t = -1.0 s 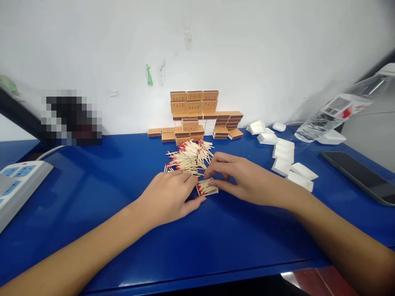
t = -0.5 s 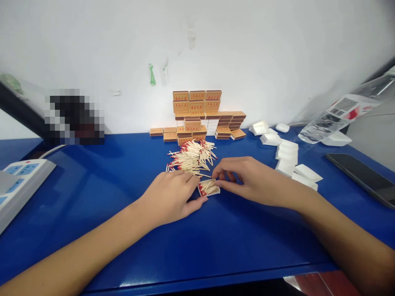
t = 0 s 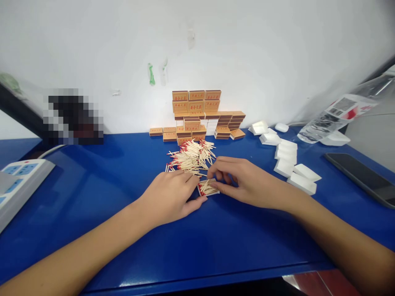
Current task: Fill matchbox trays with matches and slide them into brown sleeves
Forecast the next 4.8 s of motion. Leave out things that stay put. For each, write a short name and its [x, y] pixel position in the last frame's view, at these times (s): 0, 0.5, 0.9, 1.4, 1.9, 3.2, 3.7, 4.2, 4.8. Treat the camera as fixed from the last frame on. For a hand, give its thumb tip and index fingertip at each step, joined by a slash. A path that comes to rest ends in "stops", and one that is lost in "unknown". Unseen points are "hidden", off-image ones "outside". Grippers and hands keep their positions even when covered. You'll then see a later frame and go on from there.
right hand: [213, 184]/[211, 184] [212, 186]/[213, 188] [212, 180]/[214, 186] [215, 184]/[215, 187] [215, 188]/[216, 190] [216, 191]/[218, 194] [214, 192]/[212, 196] [216, 187]/[210, 192] [207, 175]/[210, 176]

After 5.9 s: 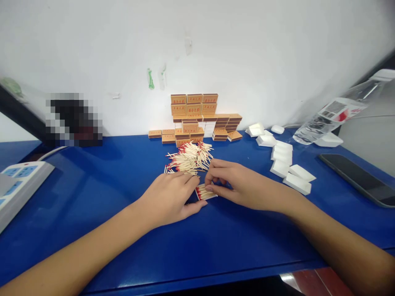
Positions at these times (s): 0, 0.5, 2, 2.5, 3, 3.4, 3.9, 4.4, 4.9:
white tray filled with matches: [206, 192] [209, 194] [207, 192] [210, 193] [212, 195] [207, 192] [207, 192] [215, 204] [207, 192]
red-tipped match: hidden hidden [201, 181] [202, 180] [207, 182] [205, 190] hidden hidden hidden
red-tipped match: hidden hidden hidden hidden hidden [199, 177] [199, 177] [200, 180] [206, 186]
left hand: [203, 199]/[195, 188] [203, 203]/[195, 194] [203, 198]/[195, 187] [206, 202]/[200, 187] [208, 203]/[198, 190] [205, 199]/[198, 188] [205, 198]/[197, 188] [210, 214]/[200, 200] [204, 200]/[195, 188]
right hand: [209, 185]/[212, 190] [202, 166]/[209, 166] [206, 183]/[210, 185] [203, 179]/[211, 188] [205, 176]/[210, 182] [206, 191]/[211, 195] [210, 189]/[215, 192] [201, 176]/[207, 179] [212, 185]/[216, 188]

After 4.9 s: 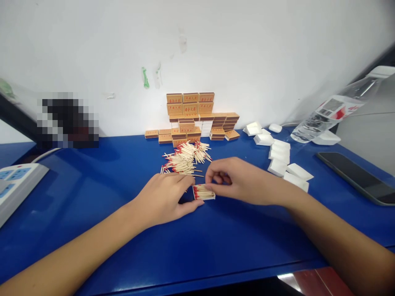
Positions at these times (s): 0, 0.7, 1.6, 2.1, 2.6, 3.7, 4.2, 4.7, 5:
white tray filled with matches: [204, 192] [204, 190] [189, 167] [198, 180] [203, 191] stops
red-tipped match: hidden hidden [176, 210] [197, 173] hidden hidden hidden hidden hidden
left hand: [200, 201]/[191, 189] [200, 198]/[191, 187] [187, 175]/[177, 167] [194, 188]/[184, 179] [199, 198]/[192, 186] [200, 198]/[191, 188] stops
right hand: [208, 186]/[212, 188] [208, 187]/[214, 190] [190, 206]/[186, 206] [203, 175]/[207, 178] [214, 166]/[215, 169] [207, 188]/[207, 191] [207, 187]/[204, 190] [207, 190]/[205, 195] [209, 188]/[204, 192]

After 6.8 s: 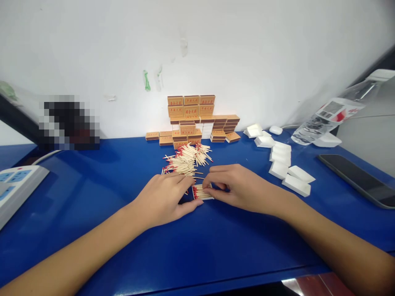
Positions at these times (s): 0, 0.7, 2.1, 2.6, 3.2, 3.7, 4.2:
red-tipped match: [199, 173] [200, 173] [200, 187] hidden hidden hidden hidden
left hand: [200, 199]/[191, 189] [202, 204]/[192, 190] [199, 199]/[191, 189] [199, 199]/[191, 189] [199, 198]/[192, 185] [200, 198]/[191, 185] [204, 200]/[193, 181]
right hand: [208, 190]/[206, 194] [209, 172]/[209, 174] [208, 187]/[206, 191] [209, 187]/[205, 192] [230, 153]/[227, 157] [261, 133]/[261, 135] [235, 136]/[240, 136]

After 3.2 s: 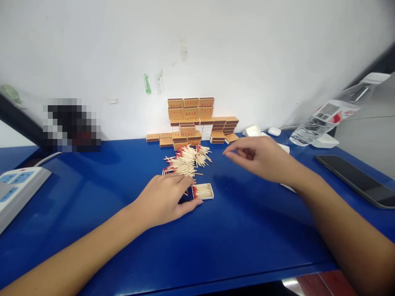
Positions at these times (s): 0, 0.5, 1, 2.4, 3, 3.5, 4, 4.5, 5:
white tray filled with matches: [203, 192] [203, 190] [203, 189] [205, 188] [214, 169] [214, 164] [213, 158] [213, 156] [213, 153]
brown matchbox sleeve: [231, 138] [231, 138] [231, 138] [196, 163] [191, 168] [195, 168] [193, 163] [193, 162] [195, 160]
left hand: [199, 199]/[193, 186] [201, 199]/[191, 186] [204, 201]/[193, 182] [192, 177]/[188, 161] [188, 178]/[190, 164] [190, 179]/[192, 165] [189, 175]/[188, 166] [188, 172]/[188, 159] [190, 173]/[189, 159]
right hand: [229, 155]/[226, 158] [260, 135]/[260, 137] [235, 138]/[240, 138] [206, 168]/[208, 168] [220, 176]/[216, 165] [217, 171]/[210, 159] [214, 161]/[210, 151] [215, 155]/[212, 150] [215, 156]/[212, 149]

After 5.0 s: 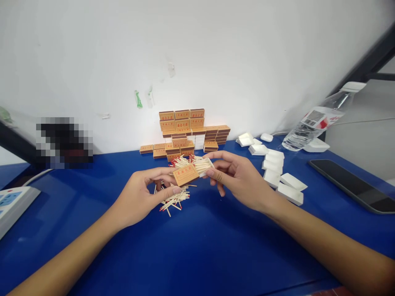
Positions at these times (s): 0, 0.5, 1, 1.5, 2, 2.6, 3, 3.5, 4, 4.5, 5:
white tray filled with matches: [204, 167] [202, 168] [172, 171] hidden hidden hidden hidden hidden hidden hidden hidden
brown matchbox sleeve: [186, 174] [190, 175] [182, 167] [144, 154] [145, 157] [146, 153] stops
empty white matchbox tray: [258, 149] [258, 149] [258, 149] [258, 149] [258, 149] [258, 149] [258, 149] [258, 146] [200, 201] [198, 205] [192, 211]
left hand: [182, 187]/[182, 172] [185, 187]/[185, 167] [176, 177]/[175, 158] [142, 159]/[140, 152] [141, 162]/[141, 156] [140, 156]/[138, 153] [167, 179]/[172, 179] [171, 184]/[171, 182] [194, 221]/[182, 203] [202, 215]/[193, 202] [198, 219]/[188, 207]
right hand: [205, 170]/[204, 161] [201, 173]/[197, 161] [202, 175]/[195, 153] [202, 178]/[199, 175] [205, 178]/[201, 178] [221, 152]/[219, 155] [249, 137]/[248, 140] [251, 148]/[262, 145] [195, 219]/[202, 194] [188, 163]/[191, 163] [179, 168]/[188, 168]

